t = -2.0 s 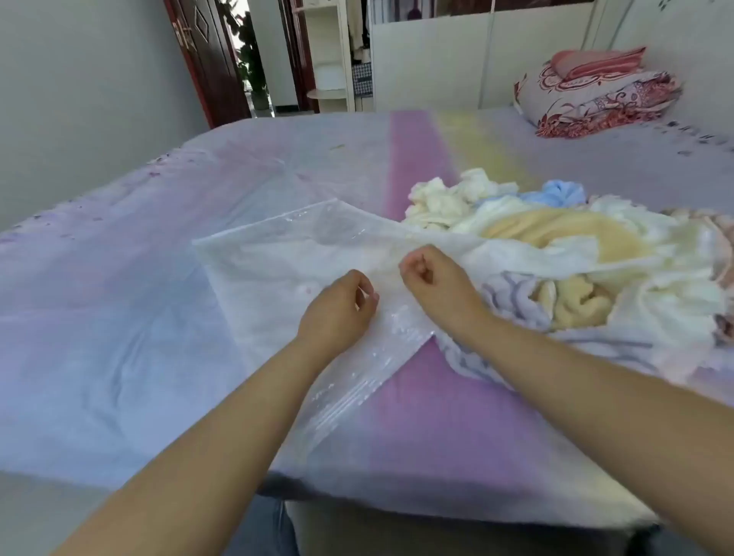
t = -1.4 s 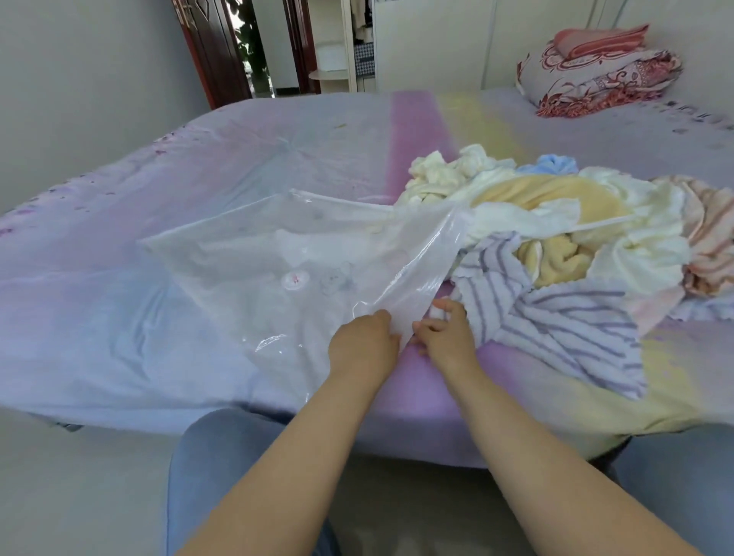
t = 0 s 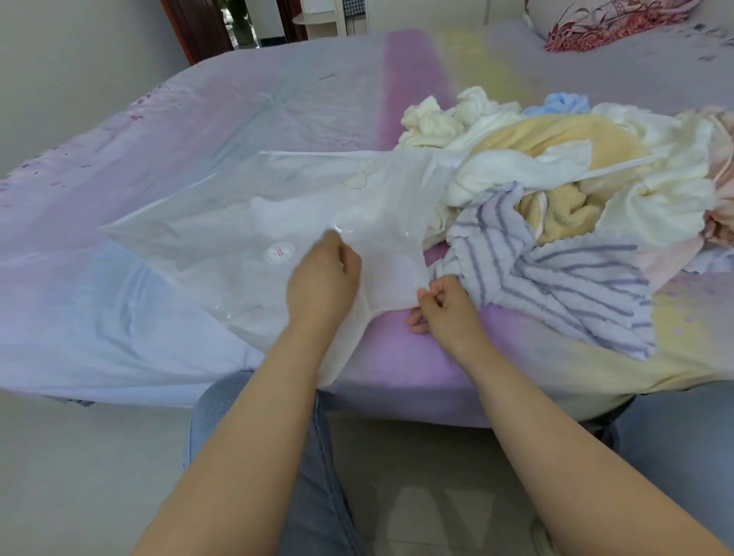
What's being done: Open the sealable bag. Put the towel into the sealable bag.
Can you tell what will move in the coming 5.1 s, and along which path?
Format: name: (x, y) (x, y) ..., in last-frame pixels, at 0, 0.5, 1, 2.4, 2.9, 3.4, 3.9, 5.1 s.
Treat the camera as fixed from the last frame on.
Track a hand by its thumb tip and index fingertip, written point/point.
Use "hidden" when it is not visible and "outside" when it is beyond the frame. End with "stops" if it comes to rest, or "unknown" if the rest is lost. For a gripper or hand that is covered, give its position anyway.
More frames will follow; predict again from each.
clear sealable plastic bag: (292, 241) (304, 236) (286, 251) (280, 253) (282, 252) (276, 250) (287, 252) (258, 265)
purple striped towel: (545, 269) (545, 269) (562, 275) (403, 274) (380, 273) (264, 235) stops
white towel: (516, 172) (516, 172) (516, 172) (516, 172) (516, 172) (516, 172) (495, 198) (518, 287)
left hand: (343, 248)/(339, 259) (274, 182)/(282, 193) (358, 211)/(361, 225) (359, 218)/(363, 240) (370, 228)/(375, 251) (336, 189)/(347, 204) (269, 191)/(285, 198) (316, 203)/(326, 218)
right hand: (421, 289)/(428, 296) (435, 292)/(421, 284) (449, 277)/(477, 232) (383, 305)/(383, 312) (370, 283)/(375, 275) (488, 226)/(465, 200) (521, 200)/(524, 192) (515, 264)/(540, 237)

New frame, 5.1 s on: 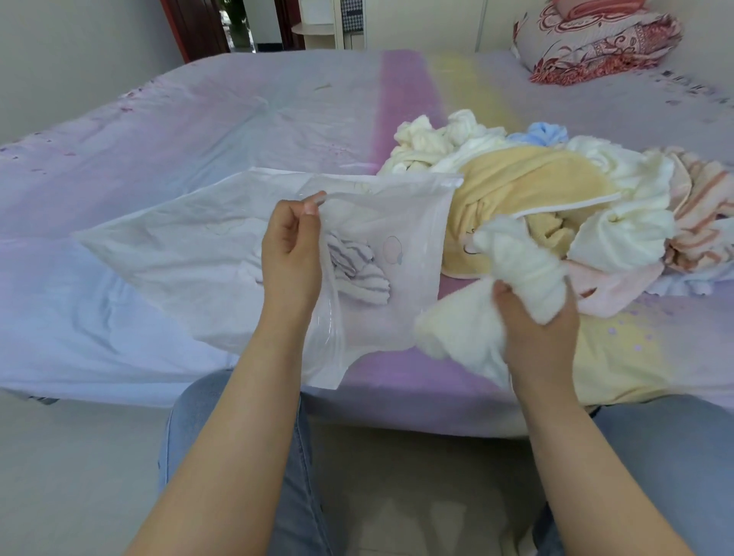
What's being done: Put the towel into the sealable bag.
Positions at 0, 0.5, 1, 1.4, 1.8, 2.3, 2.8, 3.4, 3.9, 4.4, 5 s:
clear sealable plastic bag: (252, 264) (243, 264) (244, 267) (272, 264) (265, 261) (267, 267) (271, 270) (272, 266) (271, 259) (277, 256) (297, 255)
white towel: (499, 298) (363, 314) (337, 269) (278, 201) stops
yellow towel with cartoon patch: (522, 195) (522, 195) (522, 195) (522, 195) (507, 207) (478, 336) (489, 362) (385, 325) (377, 323) (298, 255) (298, 255)
white towel: (622, 229) (622, 229) (622, 229) (622, 229) (622, 229) (622, 229) (622, 229) (622, 229) (622, 229) (622, 229) (591, 214)
left hand: (313, 208)/(322, 223) (316, 220)/(318, 240) (328, 217)/(333, 233) (342, 208)/(348, 220) (329, 213)/(337, 227) (328, 212)/(337, 226) (341, 221)/(348, 233) (355, 228)/(359, 247) (362, 229)/(364, 250) (355, 202)/(361, 223) (390, 212)/(396, 231)
right hand: (497, 277)/(520, 253) (377, 326)/(389, 283) (319, 313)/(319, 277) (494, 243)/(489, 213) (500, 205)/(512, 190) (446, 319)/(460, 283) (456, 349)/(469, 315) (352, 322)/(395, 256) (358, 319)/(365, 314) (409, 287)/(390, 277) (596, 214)/(588, 220)

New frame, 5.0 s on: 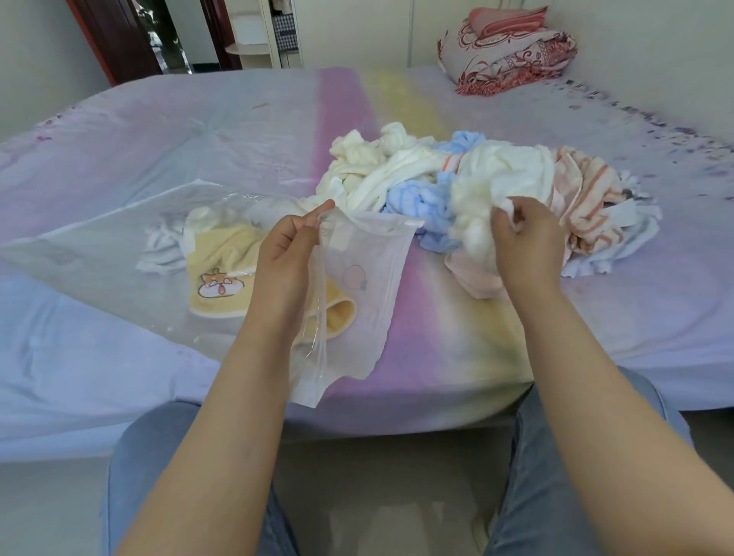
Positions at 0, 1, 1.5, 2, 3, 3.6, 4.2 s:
clear sealable plastic bag: (224, 275) (201, 284) (203, 281) (215, 281) (229, 285) (217, 284) (206, 284)
white towel: (487, 212) (331, 349) (291, 297) (308, 280) (176, 335) stops
white towel: (510, 166) (510, 166) (510, 166) (510, 166) (510, 166) (431, 226) (320, 298)
pale pink towel: (476, 273) (476, 273) (476, 273) (476, 273) (435, 325) (430, 344) (430, 344)
left hand: (315, 225)/(320, 242) (283, 233)/(291, 253) (293, 242)/(299, 262) (297, 236)/(304, 257) (316, 236)/(325, 251) (300, 234)/(313, 244) (283, 241)/(293, 249)
right hand: (502, 211)/(498, 216) (309, 341)/(300, 305) (323, 282)/(328, 287) (335, 302)/(323, 296) (423, 302)/(429, 292) (443, 237)/(448, 212) (325, 345)/(344, 298)

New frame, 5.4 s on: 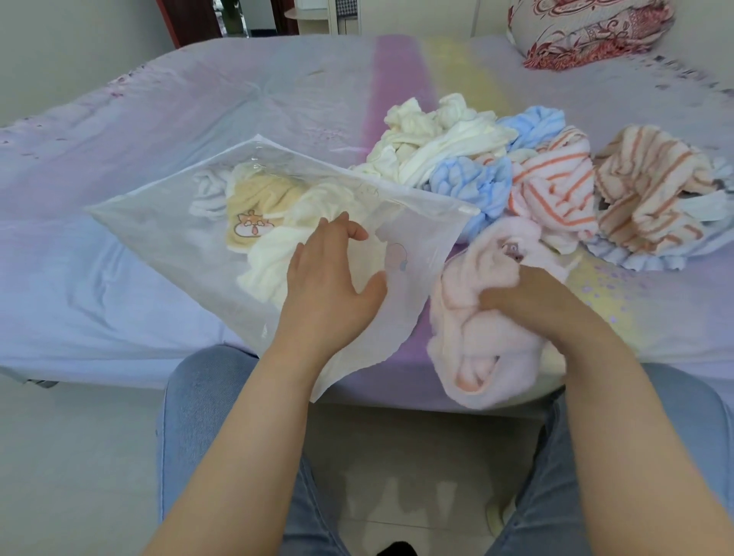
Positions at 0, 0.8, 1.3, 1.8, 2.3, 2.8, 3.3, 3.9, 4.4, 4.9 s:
clear sealable plastic bag: (275, 241) (256, 241) (251, 243) (252, 247) (251, 244) (251, 240) (254, 249) (263, 215) (281, 220) (291, 219)
pale pink towel: (487, 315) (380, 337) (416, 293) (358, 315) (356, 312) (353, 264) (354, 265) (254, 197) stops
blue striped towel: (470, 191) (470, 191) (470, 191) (470, 191) (470, 191) (470, 191) (470, 191) (470, 191) (470, 191) (450, 205)
left hand: (378, 272)/(367, 241) (318, 236)/(327, 211) (320, 248)/(333, 223) (319, 239)/(333, 214) (319, 234)/(333, 209) (313, 230)/(327, 205) (340, 274)/(332, 217) (282, 190)/(294, 162) (291, 176)/(312, 148) (289, 173)/(306, 145)
right hand: (477, 295)/(479, 284) (392, 313)/(431, 292) (418, 265)/(404, 256) (376, 294)/(409, 283) (376, 357)/(388, 368) (339, 321)/(337, 306) (349, 325)/(396, 240) (284, 259)/(288, 226) (412, 238)/(400, 229) (443, 240)/(443, 236)

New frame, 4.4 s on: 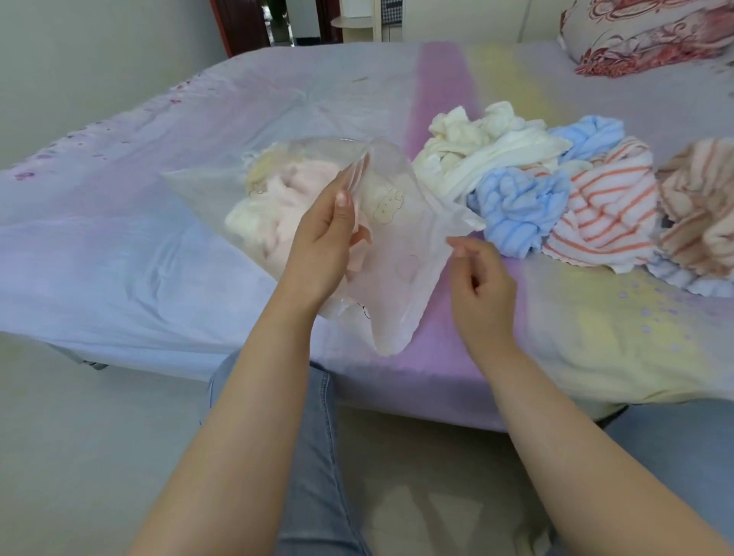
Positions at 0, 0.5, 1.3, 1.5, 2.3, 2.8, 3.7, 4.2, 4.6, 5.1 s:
clear sealable plastic bag: (333, 229) (342, 228) (335, 231) (333, 233) (321, 224) (323, 217) (336, 215) stops
blue striped towel: (518, 209) (497, 218) (474, 265) (467, 302) (384, 254) (385, 218) (416, 228) stops
white towel with orange stripes: (604, 210) (604, 210) (604, 210) (604, 210) (604, 210) (604, 210) (580, 207) (512, 270) (509, 284) (391, 281)
left hand: (346, 187)/(367, 159) (344, 184)/(361, 156) (340, 214)/(338, 191) (343, 263)/(345, 212) (332, 223)/(352, 187) (344, 230)/(374, 188) (407, 226)/(420, 180) (394, 222)/(406, 176) (387, 222)/(380, 175) (363, 230)/(358, 208)
right hand: (460, 251)/(448, 241) (487, 253)/(487, 249) (449, 267)/(461, 275) (472, 279)/(479, 282) (393, 286)/(396, 240) (358, 248)/(361, 252) (550, 253)/(562, 256) (500, 262)/(513, 237) (495, 280)/(495, 266) (375, 272)/(390, 255)

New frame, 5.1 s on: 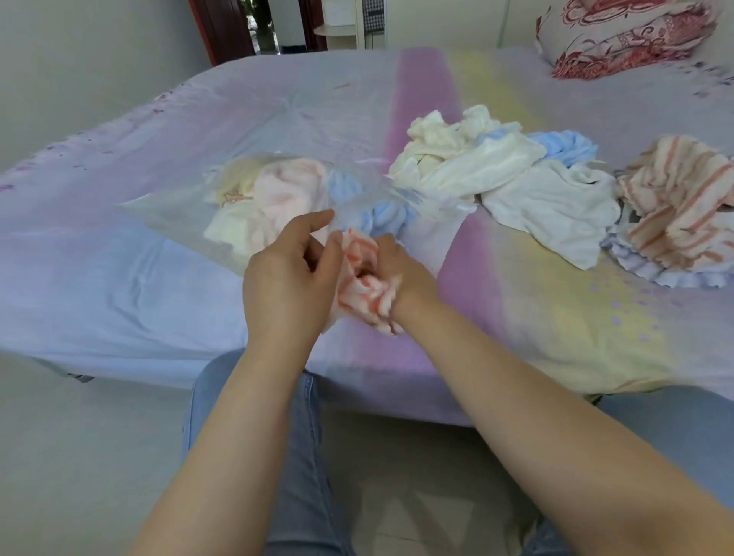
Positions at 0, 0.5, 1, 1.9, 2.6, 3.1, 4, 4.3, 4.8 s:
clear sealable plastic bag: (304, 218) (299, 223) (307, 228) (338, 283) (413, 418) (478, 478) (437, 424) (441, 412) (436, 408)
white towel with orange stripes: (365, 281) (354, 223) (502, 471) stops
long cream white towel: (476, 167) (476, 167) (476, 167) (476, 167) (476, 167) (476, 167) (476, 167) (476, 167) (420, 218)
left hand: (331, 230)/(327, 210) (349, 248)/(340, 285) (355, 236)/(341, 268) (376, 315)/(316, 258) (422, 347)/(402, 273) (428, 413)/(407, 398) (396, 334)/(390, 344) (367, 351)/(387, 338) (372, 359)/(387, 325)
right hand: (351, 273)/(367, 256) (353, 244)/(332, 250) (456, 269)/(440, 263) (501, 229)/(473, 228) (419, 326)/(435, 347) (473, 385)/(468, 386) (450, 320)/(425, 328) (417, 259)/(411, 248) (401, 275)/(419, 272)

